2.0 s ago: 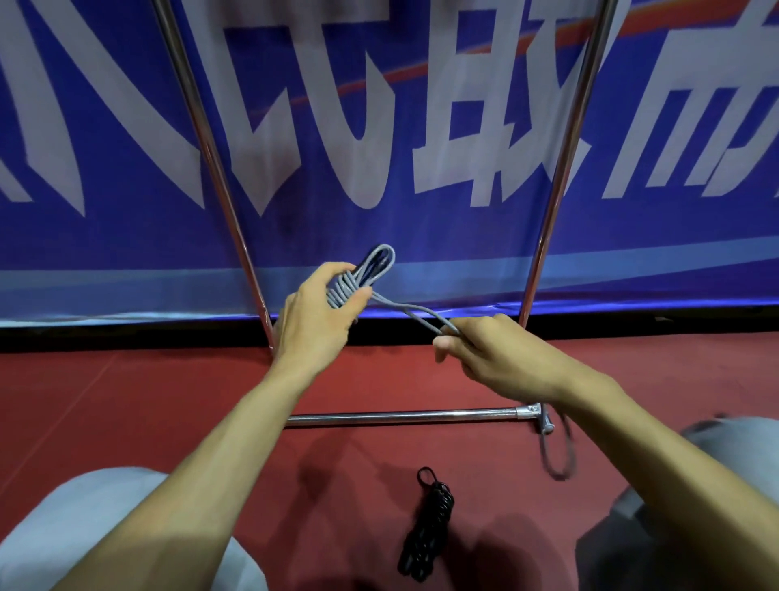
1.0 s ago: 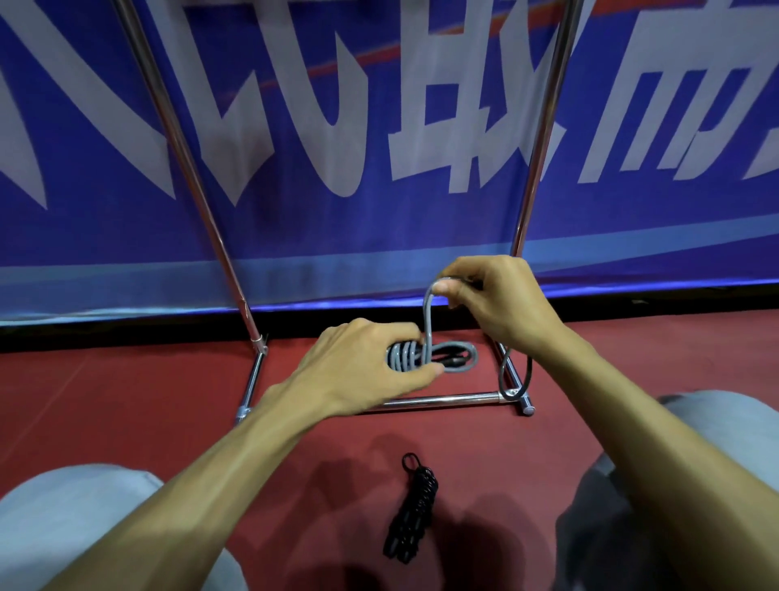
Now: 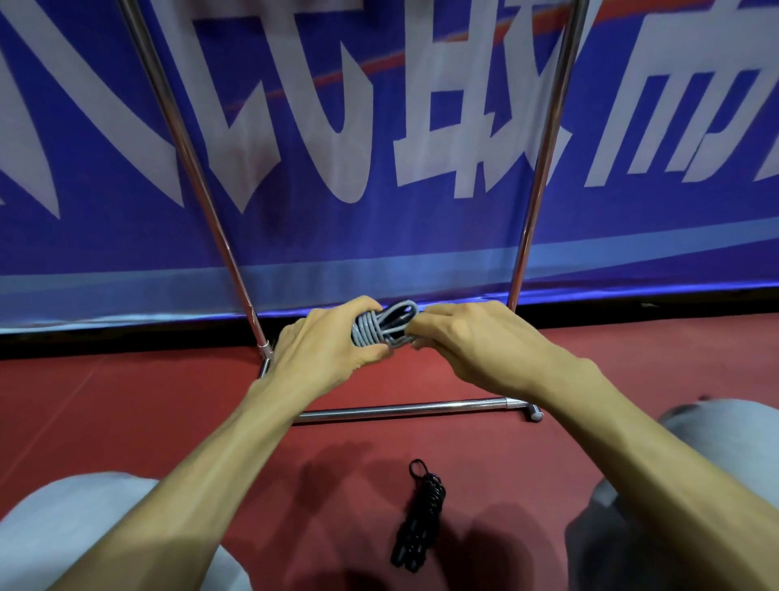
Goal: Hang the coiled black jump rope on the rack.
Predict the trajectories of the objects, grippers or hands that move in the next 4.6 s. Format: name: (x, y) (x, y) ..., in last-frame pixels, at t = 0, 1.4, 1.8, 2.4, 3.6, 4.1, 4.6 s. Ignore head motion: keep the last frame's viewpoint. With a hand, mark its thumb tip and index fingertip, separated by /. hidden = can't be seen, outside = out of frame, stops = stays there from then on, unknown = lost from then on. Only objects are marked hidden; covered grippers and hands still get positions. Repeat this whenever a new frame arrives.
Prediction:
gray jump rope with black handles: (370, 328) (366, 311) (379, 340) (367, 330) (388, 328) (393, 333) (418, 350)
left hand: (399, 342)/(379, 310) (397, 288)/(393, 295) (393, 288)/(401, 315) (373, 272)/(392, 323) (412, 327)/(407, 292) (422, 339)/(408, 311) (421, 334)/(413, 309)
right hand: (426, 339)/(408, 339) (407, 327)/(414, 359) (405, 287)/(422, 273) (427, 273)/(420, 268) (414, 327)/(412, 295) (455, 258)/(472, 278) (445, 260)/(442, 253)

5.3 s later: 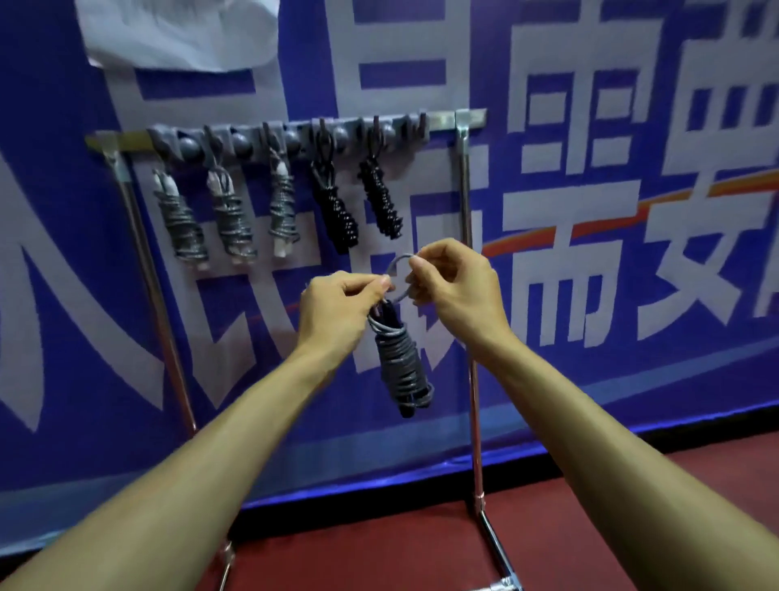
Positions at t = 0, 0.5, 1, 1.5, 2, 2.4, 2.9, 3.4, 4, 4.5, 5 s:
gray jump rope with black handles: (399, 357) (423, 245) (424, 205) (427, 222) stops
coiled black jump rope: outside outside outside outside outside outside outside outside (369, 493) (328, 338) (259, 89)
left hand: (385, 277)/(390, 282) (417, 156)/(420, 167) (413, 124)/(418, 137) (392, 182)/(393, 164) (360, 438)/(363, 420) outside outside outside (355, 420)/(354, 421) (331, 322)/(328, 320) (271, 112)/(270, 109)
right hand: (414, 259)/(412, 263) (438, 157)/(445, 157) (429, 119)/(431, 117) (430, 181)/(433, 160) (410, 438)/(408, 418) outside outside outside (363, 413)/(367, 418) (337, 314)/(339, 308) (287, 98)/(285, 84)

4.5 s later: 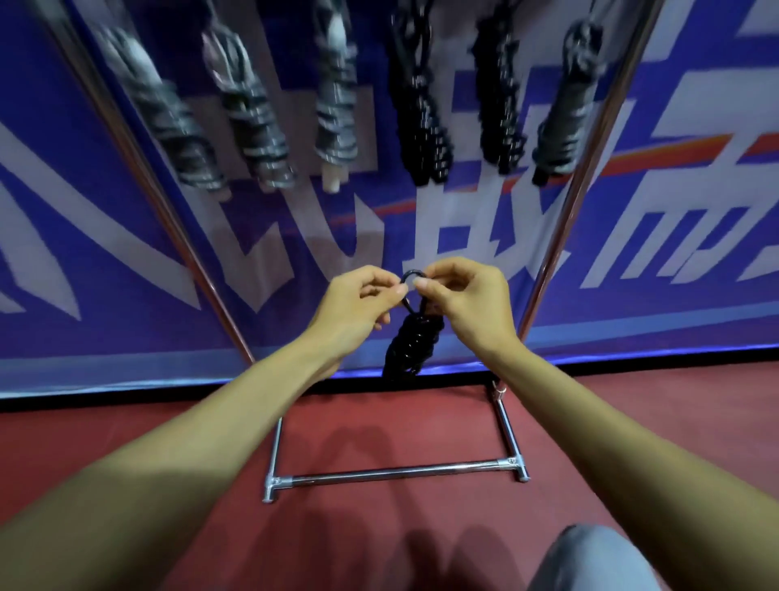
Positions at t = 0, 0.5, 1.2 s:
coiled black jump rope: (413, 344) hidden outside
left hand: (405, 289)/(403, 290) outside outside
right hand: (414, 282)/(421, 280) outside outside

